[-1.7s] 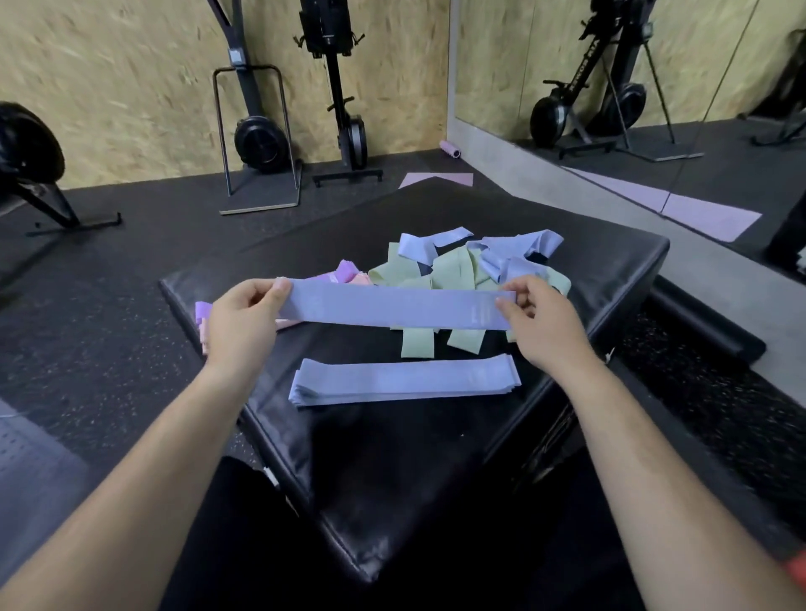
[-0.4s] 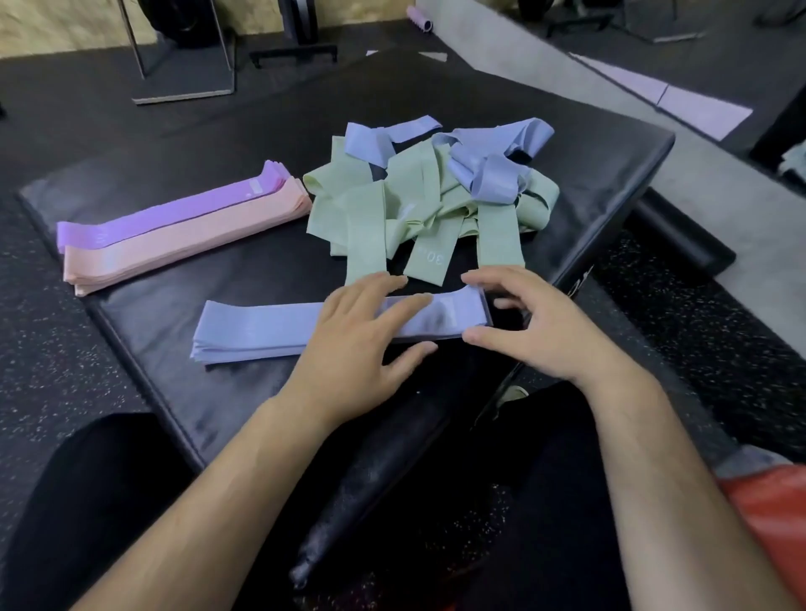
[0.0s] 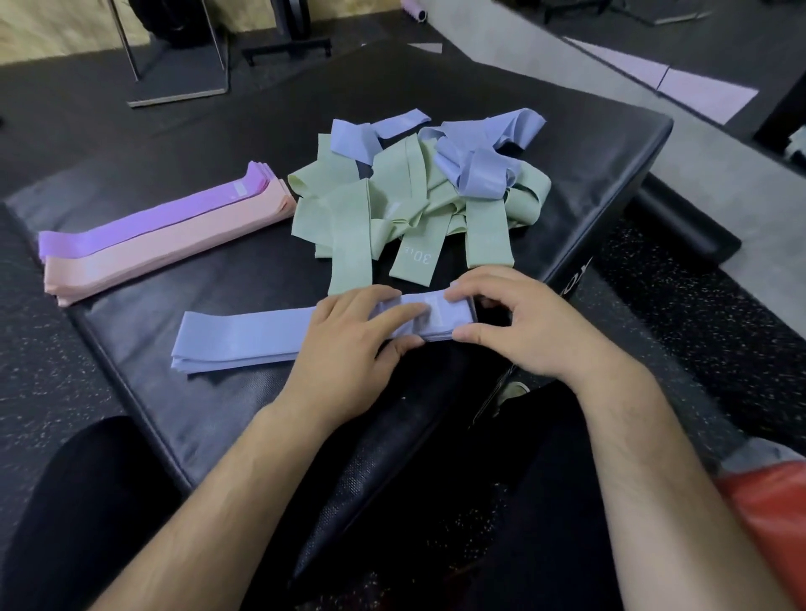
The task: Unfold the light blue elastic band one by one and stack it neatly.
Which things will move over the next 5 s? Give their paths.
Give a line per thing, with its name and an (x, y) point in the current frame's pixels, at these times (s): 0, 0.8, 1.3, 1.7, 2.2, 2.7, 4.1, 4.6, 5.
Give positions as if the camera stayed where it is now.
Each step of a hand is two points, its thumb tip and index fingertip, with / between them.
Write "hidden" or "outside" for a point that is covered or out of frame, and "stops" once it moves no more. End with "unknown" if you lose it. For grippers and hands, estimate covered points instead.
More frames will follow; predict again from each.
light blue elastic band: (476, 168) (492, 153) (497, 149) (490, 177) (474, 175) (480, 123) (306, 289) (325, 319) (347, 320)
left hand: (412, 335)/(416, 308) (486, 197)/(485, 179) (481, 199)/(493, 199) (458, 217)/(469, 206) (462, 219)/(474, 193) (463, 110)/(470, 123) (153, 289)/(142, 295) (198, 320)/(184, 313) (259, 330)/(259, 297)
right hand: (455, 332)/(446, 298) (505, 199)/(498, 184) (517, 191)/(521, 167) (507, 197)/(503, 195) (481, 233)/(477, 232) (483, 145)/(471, 145) (435, 265)/(435, 260) (431, 296)/(438, 286) (437, 307)/(436, 275)

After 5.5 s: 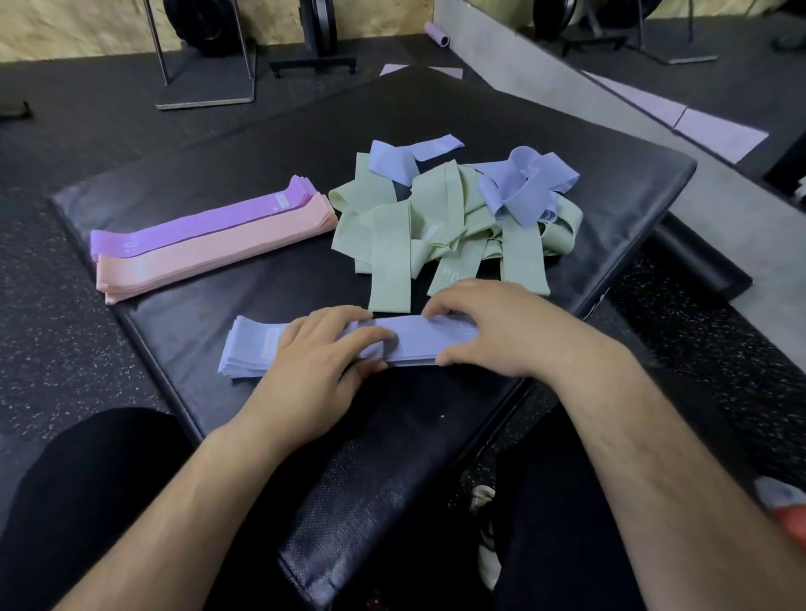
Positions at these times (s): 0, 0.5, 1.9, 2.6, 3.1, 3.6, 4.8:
light blue elastic band: (525, 185) (525, 185) (546, 142) (549, 51) outside (412, 430) (372, 409)
left hand: (377, 360)/(384, 339) (416, 308)/(419, 269) (534, 167)/(538, 97) outside outside (380, 403)/(383, 382) (374, 393)/(365, 359)
right hand: (434, 357)/(422, 313) (445, 272)/(431, 254) (563, 120)/(534, 106) outside unknown

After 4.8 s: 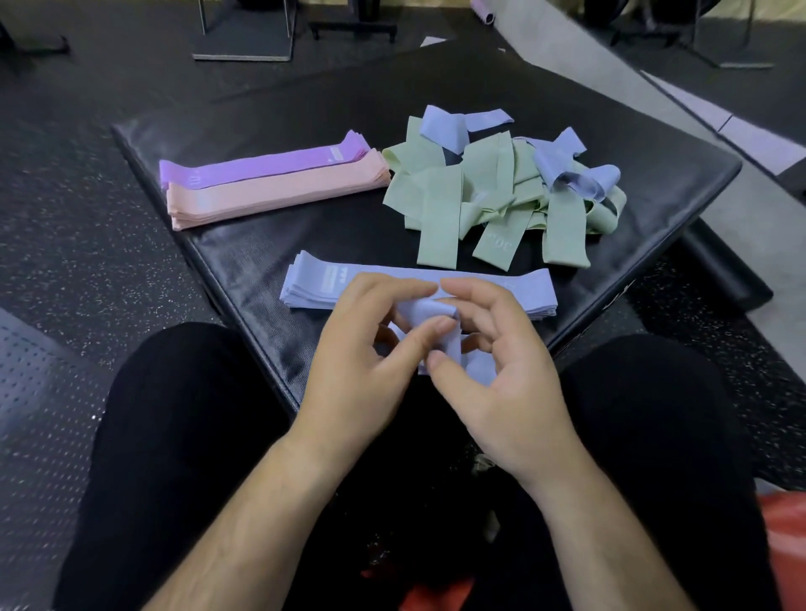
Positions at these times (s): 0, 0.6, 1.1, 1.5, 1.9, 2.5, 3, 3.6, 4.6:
light blue elastic band: (437, 334) (419, 319) (402, 278) (403, 265) (412, 248) (425, 288) stops
light blue elastic band: (577, 176) (577, 176) (577, 176) (577, 176) (577, 176) (577, 176) (577, 176) (577, 176) (566, 163)
left hand: (441, 319)/(436, 289) (404, 224)/(386, 243) (276, 182)/(273, 200) (252, 180)/(253, 208) (266, 193)/(261, 223) (321, 250)/(297, 260) (435, 310)/(426, 266) (449, 296)/(442, 267) (537, 198)/(530, 197)
right hand: (433, 354)/(445, 292) (410, 315)/(405, 290) (505, 319)/(494, 291) (540, 267)/(529, 261) (541, 247)/(537, 240) (537, 276)/(532, 268) (468, 327)/(466, 259) (474, 297)/(472, 257) (597, 206)/(587, 183)

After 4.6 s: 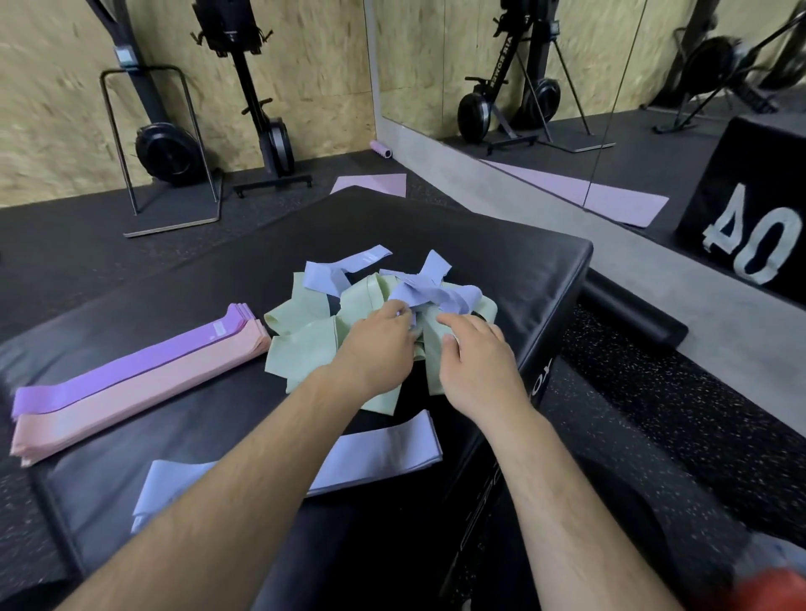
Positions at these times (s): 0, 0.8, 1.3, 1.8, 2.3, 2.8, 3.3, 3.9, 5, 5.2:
light blue elastic band: (426, 295) (365, 360) (319, 405) (273, 423) (277, 396) (304, 449) (316, 460) stops
left hand: (404, 335)/(402, 332) (356, 419)/(343, 360) (259, 432)/(272, 427) (202, 413)/(198, 427) (126, 407)/(132, 417) (159, 449)/(166, 446) (231, 475)/(227, 434) (294, 493)/(294, 436) (443, 281)/(443, 254) (433, 281)/(431, 274)
right hand: (452, 336)/(440, 314) (377, 374)/(356, 343) (301, 432)/(293, 420) (306, 428)/(318, 432) (393, 371)/(389, 376) (412, 413)/(406, 397) (384, 437)/(372, 411) (357, 482)/(343, 429) (471, 293)/(460, 272) (464, 293)/(458, 270)

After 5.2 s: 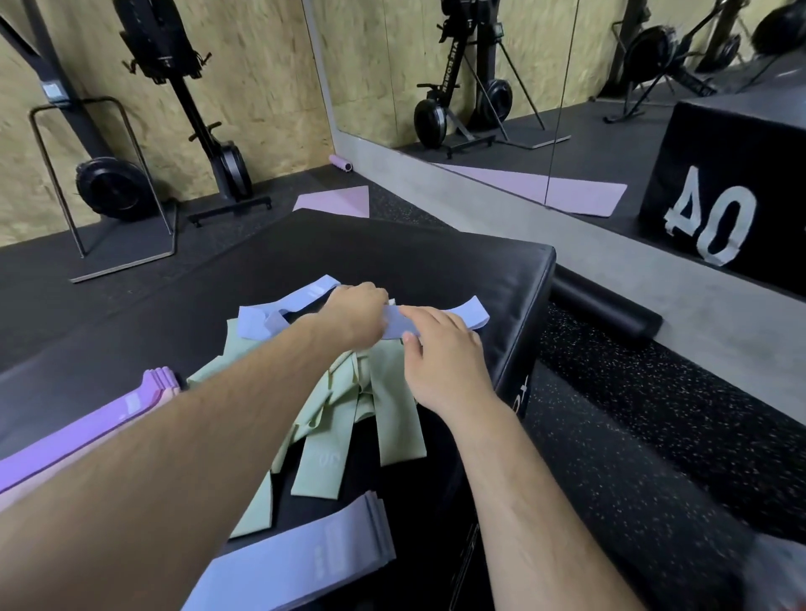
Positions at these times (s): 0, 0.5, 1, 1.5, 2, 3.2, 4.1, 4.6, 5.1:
light blue elastic band: (409, 321) (362, 329) (222, 463) (197, 530) (213, 578) (223, 587) stops
light blue elastic band: (277, 312) (277, 312) (277, 312) (277, 312) (277, 312) (277, 312) (277, 312) (277, 303) (234, 368)
left hand: (380, 316)/(379, 306) (333, 315)/(339, 316) (59, 550)/(67, 493) outside outside outside/(208, 571) (267, 344)/(276, 324) (261, 325)/(264, 333) (209, 372)/(205, 391)
right hand: (412, 332)/(403, 305) (354, 349)/(358, 294) (352, 441)/(315, 429) (357, 475)/(333, 456) (360, 487)/(340, 473) outside/(256, 533) (314, 365)/(300, 337) (312, 362)/(301, 334) (224, 401)/(231, 360)

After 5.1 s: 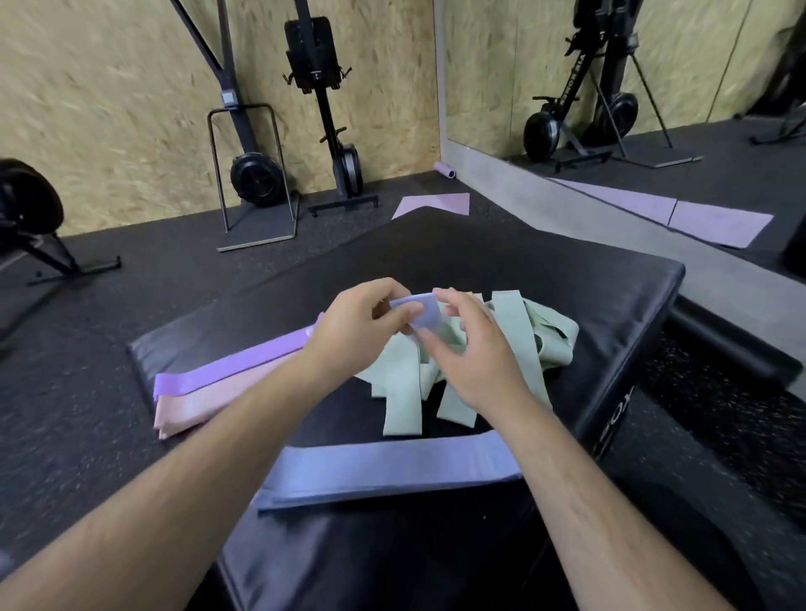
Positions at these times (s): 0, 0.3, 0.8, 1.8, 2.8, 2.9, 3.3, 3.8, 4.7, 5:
light blue elastic band: (418, 310) (386, 376) (349, 408) (338, 425) (360, 398) (365, 413) (383, 469) (391, 465) hidden hidden
left hand: (415, 304)/(411, 317) (368, 391)/(369, 388) (331, 426)/(330, 417) (293, 413)/(289, 418) (230, 405)/(229, 407) (238, 417)/(234, 414) (271, 454)/(268, 438) (377, 503)/(367, 425) (366, 467)/(366, 449) (368, 476)/(356, 451)
right hand: (421, 327)/(426, 300) (392, 386)/(390, 398) (363, 443)/(352, 438) (370, 428)/(362, 426) (467, 378)/(470, 368) (478, 389)/(477, 378) (491, 446)/(480, 429) (437, 508)/(425, 421) (438, 468)/(440, 443) (441, 476)/(447, 444)

